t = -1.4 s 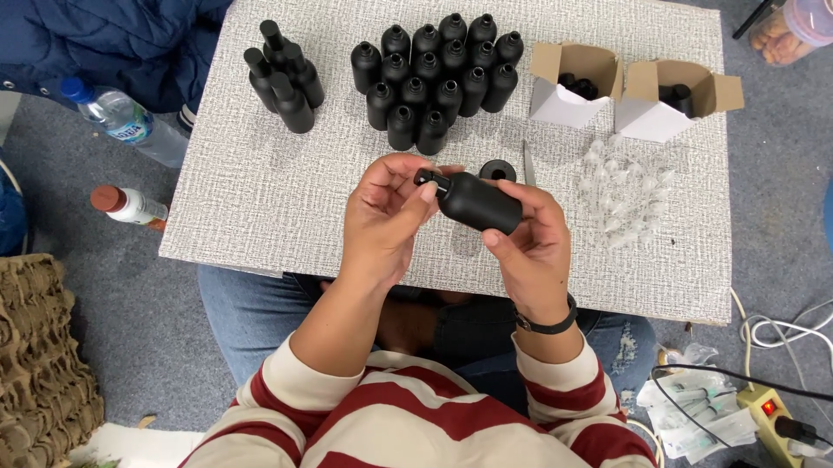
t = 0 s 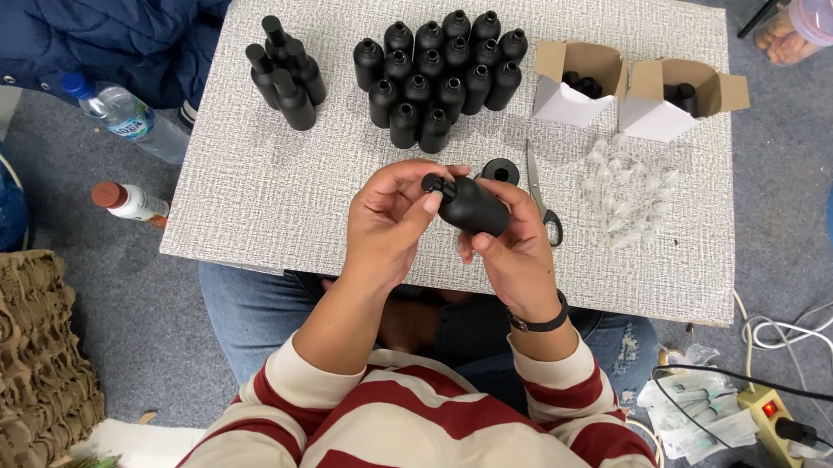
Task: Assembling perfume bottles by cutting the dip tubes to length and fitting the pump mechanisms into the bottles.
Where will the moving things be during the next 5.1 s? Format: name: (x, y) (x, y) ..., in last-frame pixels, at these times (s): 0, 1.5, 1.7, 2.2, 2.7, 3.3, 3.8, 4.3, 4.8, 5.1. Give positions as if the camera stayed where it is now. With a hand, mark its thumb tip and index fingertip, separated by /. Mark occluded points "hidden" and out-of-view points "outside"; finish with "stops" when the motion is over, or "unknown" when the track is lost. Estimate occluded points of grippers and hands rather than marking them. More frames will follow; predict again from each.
matte black perfume bottle with pump top: (471, 207) (470, 199) (470, 198) (468, 196) (472, 197) (481, 195) (489, 201) stops
left hand: (445, 198)/(442, 168) (444, 189)/(444, 154) (434, 188)/(429, 158) (432, 185)/(426, 161) (431, 183)/(432, 155) (430, 186)/(430, 158) (430, 195)/(429, 173) (431, 199)/(429, 175) stops
right hand: (476, 236)/(483, 182) (501, 214)/(493, 174) (488, 224)/(487, 176) (480, 227)/(496, 180) (483, 224)/(504, 169) (486, 224)/(511, 173) (491, 226)/(517, 192) (491, 230)/(530, 172) (498, 233)/(531, 205) (503, 233)/(529, 221)

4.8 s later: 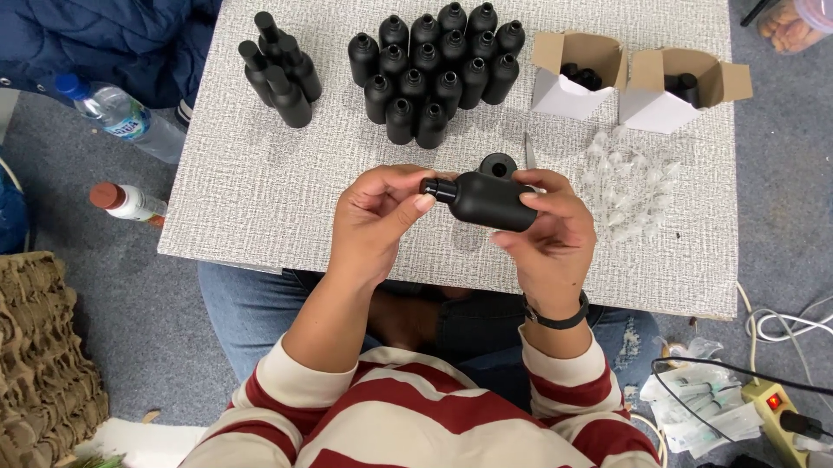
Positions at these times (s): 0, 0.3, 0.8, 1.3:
right hand: (495, 228)/(528, 199) (500, 229)/(527, 216) (487, 232)/(526, 190) (484, 241)/(511, 219)

